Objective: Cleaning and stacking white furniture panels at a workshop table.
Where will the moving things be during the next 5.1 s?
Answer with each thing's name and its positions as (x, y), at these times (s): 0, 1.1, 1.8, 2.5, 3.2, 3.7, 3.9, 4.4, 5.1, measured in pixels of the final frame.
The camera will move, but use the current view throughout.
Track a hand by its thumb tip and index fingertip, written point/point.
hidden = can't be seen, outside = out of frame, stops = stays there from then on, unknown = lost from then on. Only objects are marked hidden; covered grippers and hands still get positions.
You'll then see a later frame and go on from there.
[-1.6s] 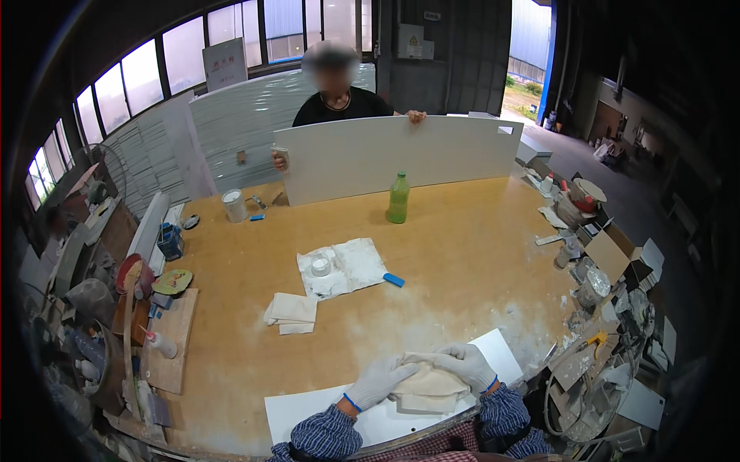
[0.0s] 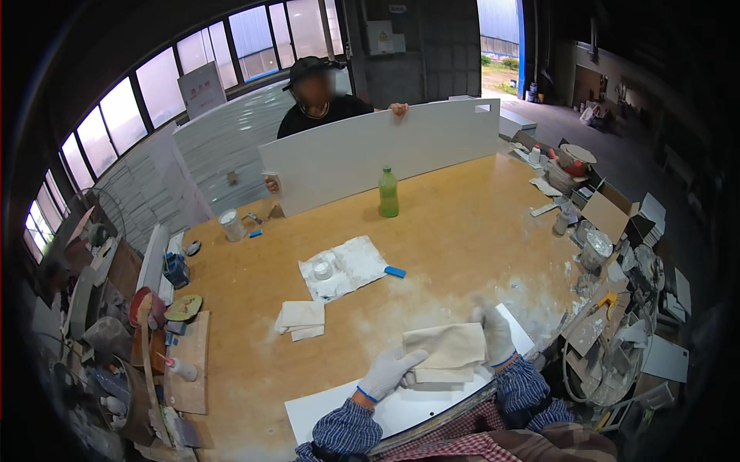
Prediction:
cream wiping cloth: (444, 351) (437, 351) (437, 363) (435, 409) (455, 369) (472, 359) (467, 359) (461, 361) (430, 360)
left hand: (425, 354)/(422, 356) (411, 345)/(411, 351) (405, 360)/(407, 359) (422, 382)/(421, 378) (440, 385)/(435, 363) (458, 396)/(455, 369) (455, 400)/(453, 375) (461, 397)/(454, 370) (413, 380)/(415, 368)
right hand: (481, 316)/(466, 310) (471, 329)/(445, 329) (466, 349)/(439, 345) (446, 393)/(429, 375) (478, 354)/(466, 342) (507, 343)/(490, 328) (505, 346)/(485, 330) (495, 349)/(479, 334) (548, 333)/(539, 325)

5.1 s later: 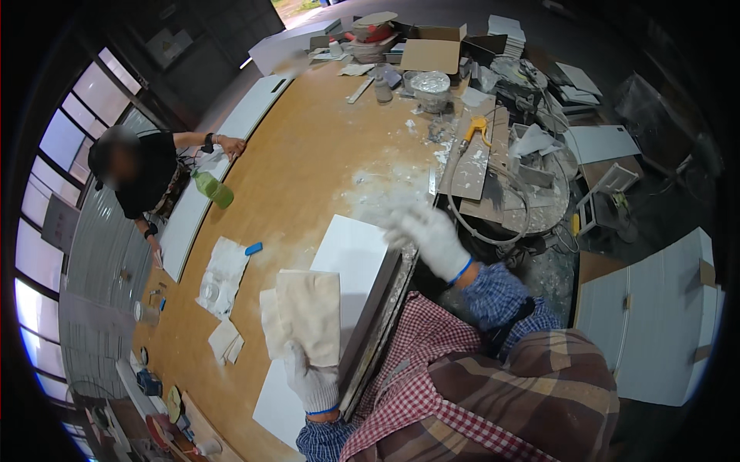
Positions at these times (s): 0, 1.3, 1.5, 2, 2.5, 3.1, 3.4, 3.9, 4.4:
cream wiping cloth: (304, 314) (316, 286) (349, 177) (424, 43) (385, 260) (277, 422) (278, 327) (308, 345) (406, 169)
yellow air blow gun with hose: (478, 126) (519, 90) (567, 104) (546, 117) (531, 127) (484, 132) stops
left hand: (299, 343)/(300, 328) (314, 308)/(317, 298) (342, 194)/(350, 187) (456, 65)/(462, 48) (355, 266)/(369, 242) (269, 442)/(254, 428) (297, 370)/(282, 354) (306, 372)/(309, 358) (265, 446)/(267, 434)
right hand: (401, 216)/(390, 211) (515, 101)/(508, 101) (552, 116)/(545, 124) (532, 249)/(522, 231) (515, 122)/(514, 133) (475, 148)/(479, 140) (387, 298)/(351, 252) (312, 340)/(298, 324) (417, 180)/(410, 157)

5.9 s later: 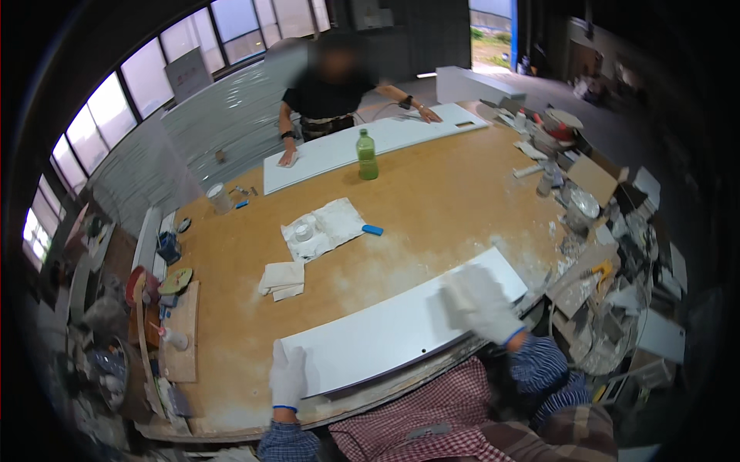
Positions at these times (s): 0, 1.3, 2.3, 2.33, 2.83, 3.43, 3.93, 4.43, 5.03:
cream wiping cloth: (465, 296) (472, 285) (465, 289) (483, 284) (377, 315) (483, 286) (324, 354) (489, 277) (365, 325)
left hand: (295, 352)/(279, 344) (294, 356)/(269, 347) (288, 356)/(273, 345) (288, 356)/(273, 345) (293, 356)/(281, 345) (288, 357)/(278, 347) (290, 356)/(285, 346) (286, 357)/(282, 348) (327, 399)/(294, 373)
right hand: (464, 313)/(459, 293) (452, 310)/(452, 281) (448, 312)/(447, 285) (465, 298)/(467, 270) (358, 338)/(354, 307) (466, 298)/(468, 272) (314, 377)/(301, 348) (468, 293)/(469, 264) (347, 347)/(341, 315)

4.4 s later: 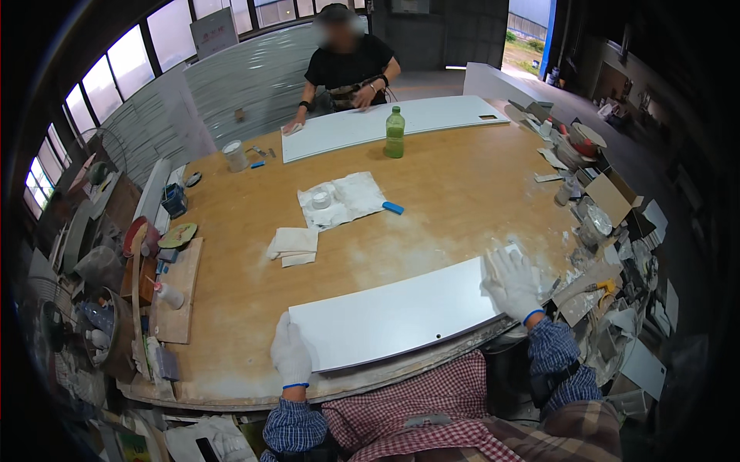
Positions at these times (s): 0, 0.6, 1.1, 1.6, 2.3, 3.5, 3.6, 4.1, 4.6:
cream wiping cloth: (505, 275) (381, 302) (311, 356) (480, 270) (329, 367) (434, 291) (400, 296) (375, 290) (360, 339)
white grooved furniture panel: (419, 312) (419, 312) (419, 312) (395, 316) (409, 312) stops
left hand: (292, 326)/(287, 316) (328, 375)/(297, 344) (324, 376)/(314, 359) (322, 366)/(290, 337) (331, 362)/(299, 333) (310, 329)/(302, 310) (312, 327)/(302, 310) (315, 324)/(302, 308) (301, 324)/(292, 308)
right hand: (483, 287)/(488, 259) (359, 324)/(358, 289) (304, 390)/(277, 367) (467, 275)/(474, 240) (323, 404)/(296, 383) (411, 307)/(412, 276) (377, 314)/(377, 282) (362, 296)/(374, 294) (332, 368)/(319, 341)

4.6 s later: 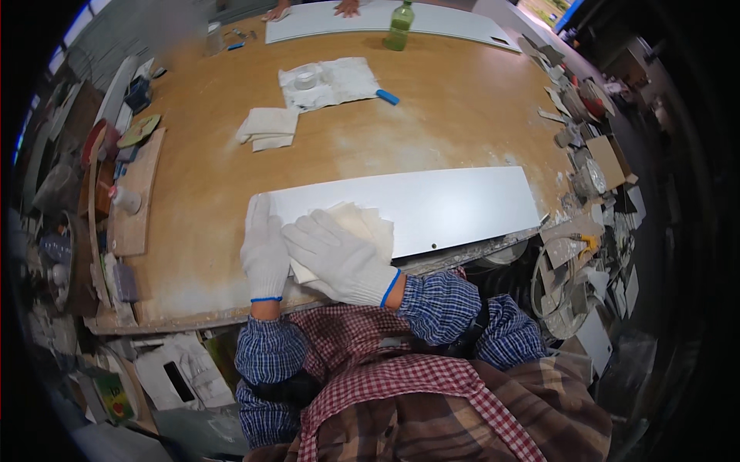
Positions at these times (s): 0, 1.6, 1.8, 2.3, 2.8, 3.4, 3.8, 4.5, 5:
cream wiping cloth: (343, 240) (397, 190) (282, 238) (496, 197) (508, 201) (583, 242) (417, 241) (454, 218) (423, 243)
white grooved furniture panel: (407, 216) (407, 216) (407, 216) (401, 217) (404, 233) (424, 217) (428, 242) stops
left hand: (272, 221)/(262, 201) (307, 280)/(264, 233) (301, 277)/(274, 246) (310, 281)/(263, 233) (303, 304)/(299, 287) (276, 281)/(287, 263) (293, 273)/(317, 268) (292, 300)/(312, 306) (287, 290)/(306, 296)
right hand: (308, 276)/(294, 241) (363, 205)/(368, 168) (267, 273)/(251, 243) (476, 207)/(480, 181) (515, 197)/(511, 184) (584, 255)/(581, 236) (390, 262)/(387, 233) (435, 233)/(438, 218) (394, 272)/(394, 245)

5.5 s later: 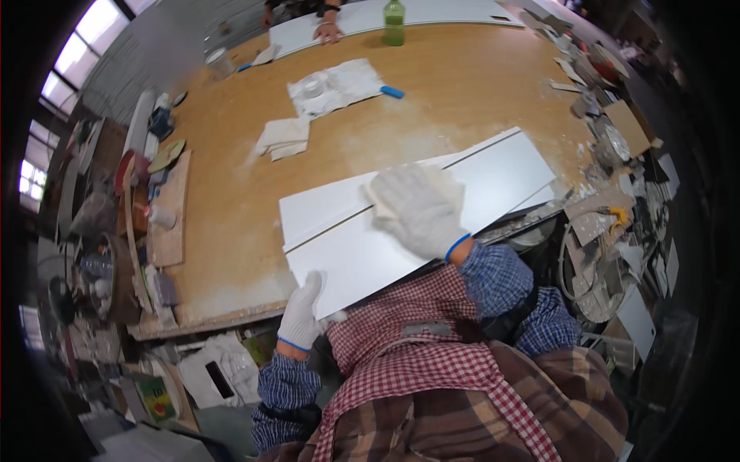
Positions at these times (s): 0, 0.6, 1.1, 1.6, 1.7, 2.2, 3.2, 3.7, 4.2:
cream wiping cloth: (413, 196) (444, 207) (328, 256) (361, 277) (425, 227) (511, 166) (391, 220) (515, 153) (320, 267)
left hand: (310, 273)/(332, 275) (312, 279)/(336, 265) (286, 286)/(320, 269) (274, 287)/(317, 269) (298, 279)/(325, 271) (316, 276)/(328, 272) (312, 281)/(322, 274) (326, 297)/(331, 280) (294, 286)/(303, 258)
right hand: (382, 218)/(381, 186) (423, 236)/(415, 206) (309, 289)/(287, 262) (354, 313)/(328, 292) (407, 256)/(396, 227) (490, 174)/(499, 146) (374, 239)/(363, 209) (485, 149)/(497, 131) (301, 298)/(282, 274)

